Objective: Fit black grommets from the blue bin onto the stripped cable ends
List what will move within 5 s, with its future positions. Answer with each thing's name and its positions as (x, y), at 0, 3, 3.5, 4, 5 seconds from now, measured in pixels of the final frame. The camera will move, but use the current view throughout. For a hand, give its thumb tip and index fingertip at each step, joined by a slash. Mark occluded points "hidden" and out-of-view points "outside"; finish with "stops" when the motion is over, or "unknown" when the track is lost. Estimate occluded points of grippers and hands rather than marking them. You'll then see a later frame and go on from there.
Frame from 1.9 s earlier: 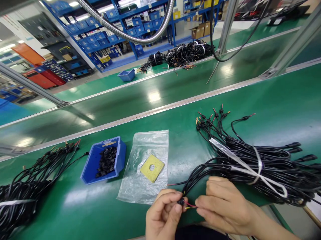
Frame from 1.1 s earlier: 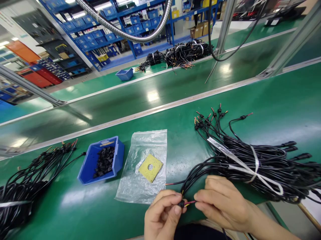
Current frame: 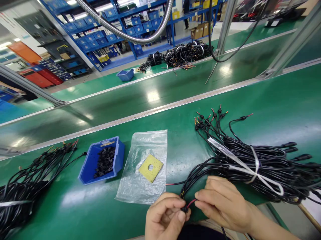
black rubber grommet: (185, 209) hidden hidden (192, 200) hidden
black cable with stripped end: (194, 201) hidden hidden (196, 201) (217, 232)

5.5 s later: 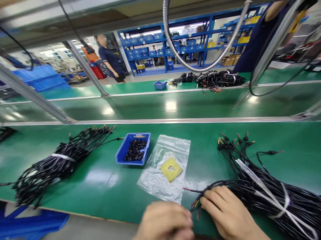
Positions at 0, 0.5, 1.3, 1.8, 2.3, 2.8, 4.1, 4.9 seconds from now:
black rubber grommet: hidden hidden hidden hidden (171, 167) (179, 170) (201, 208) (203, 211)
black cable with stripped end: hidden hidden (207, 223) (200, 218) (202, 213) (208, 203) (205, 209) (209, 213)
left hand: (173, 207)/(179, 206) (140, 147)/(141, 147) (142, 145)/(145, 147) (141, 143)/(140, 142) (168, 167)/(172, 163) (176, 173)/(182, 169) (200, 216)/(201, 211) (208, 218)/(200, 205)
right hand: (210, 202)/(199, 202) (214, 207)/(202, 208) (217, 222)/(208, 224) (211, 218)/(203, 221) (212, 216)/(201, 213) (221, 211)/(208, 202) (211, 206)/(209, 216) (218, 216)/(212, 218)

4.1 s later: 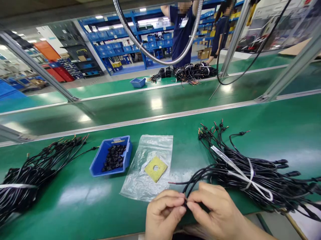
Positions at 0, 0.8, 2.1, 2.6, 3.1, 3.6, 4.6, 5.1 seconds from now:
black rubber grommet: (185, 202) (186, 205) (192, 208) (190, 206) (193, 209) (192, 208) (192, 201) (196, 212)
black cable with stripped end: (188, 203) (192, 205) (195, 207) (196, 205) (195, 208) (195, 208) (198, 201) (201, 211)
left hand: (185, 210)/(184, 205) (190, 211)/(184, 199) (193, 210)/(196, 207) (193, 208)/(193, 205) (195, 213)/(197, 208) (196, 211)/(197, 213) (187, 201)/(185, 203) (190, 222)/(192, 209)
right hand: (192, 198)/(192, 208) (200, 205)/(195, 209) (199, 205)/(201, 217) (200, 202)/(200, 211) (201, 203)/(203, 213) (199, 204)/(201, 217) (200, 201)/(197, 206) (205, 209)/(199, 214)

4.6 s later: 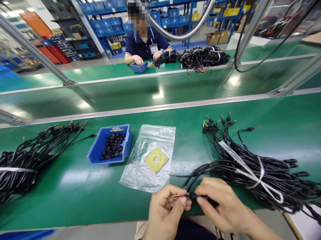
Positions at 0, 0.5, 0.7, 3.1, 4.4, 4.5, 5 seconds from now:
black rubber grommet: (193, 196) (197, 207) hidden hidden hidden hidden hidden
black cable with stripped end: (200, 197) (202, 207) (217, 229) hidden hidden hidden hidden
black rubber grommet: hidden hidden hidden (116, 155) (173, 186) (174, 187) (176, 188)
black cable with stripped end: hidden hidden hidden (181, 191) (190, 196) (192, 195) (191, 192)
left hand: (189, 197)/(186, 197) (192, 218)/(193, 204) outside (115, 155)/(118, 152) (175, 192)/(172, 182) (178, 192)/(175, 182) (177, 192)/(174, 182)
right hand: (202, 196)/(199, 201) (208, 205)/(200, 210) (212, 204)/(200, 205) (190, 191)/(181, 190) (198, 193)/(193, 194) (200, 193)/(195, 194) (198, 191)/(193, 193)

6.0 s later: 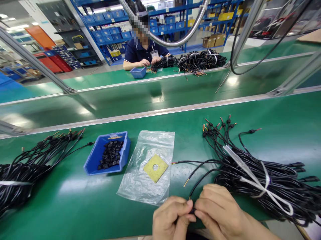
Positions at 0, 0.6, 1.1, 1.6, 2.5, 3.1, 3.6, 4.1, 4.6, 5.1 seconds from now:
black cable with stripped end: (195, 212) (194, 208) (194, 212) (195, 207) (195, 207) (198, 207) outside (208, 232) stops
black cable with stripped end: (194, 188) (194, 188) (194, 188) (194, 188) (194, 188) (194, 188) (194, 198) (184, 194) (188, 190) (190, 191)
left hand: (192, 214)/(195, 208) (190, 213)/(191, 208) (193, 218)/(192, 216) (189, 210)/(189, 205) (193, 212)/(193, 207) (195, 214)/(189, 195) outside (111, 161)/(112, 154) (121, 154)/(118, 160) (120, 154)/(124, 155)
right hand: (201, 208)/(201, 220) (202, 204)/(196, 213) (201, 206)/(201, 221) (200, 207)/(194, 209) (201, 205)/(195, 210) (202, 204)/(197, 209) (199, 192)/(197, 201) (193, 193)/(187, 194) (193, 192)/(188, 191) (195, 193)/(190, 192)

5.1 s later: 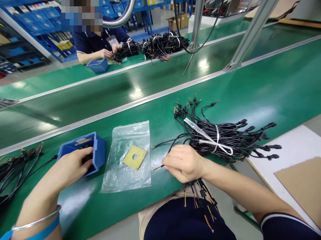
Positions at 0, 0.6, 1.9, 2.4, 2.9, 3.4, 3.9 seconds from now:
black rubber grommet: hidden (133, 160) (146, 172) (147, 171) (148, 171) (151, 172) (157, 173)
left hand: (93, 156)/(99, 156) (128, 160)/(133, 158) (147, 172)/(145, 169) (145, 172)/(144, 167) (149, 173)/(148, 171) (153, 173)/(150, 170) (156, 175)/(156, 169)
right hand: (167, 165)/(164, 166) (169, 166)/(161, 167) (168, 165)/(161, 167) (167, 166)/(162, 170) (167, 166)/(162, 169) (167, 168)/(157, 166) (171, 168)/(168, 173)

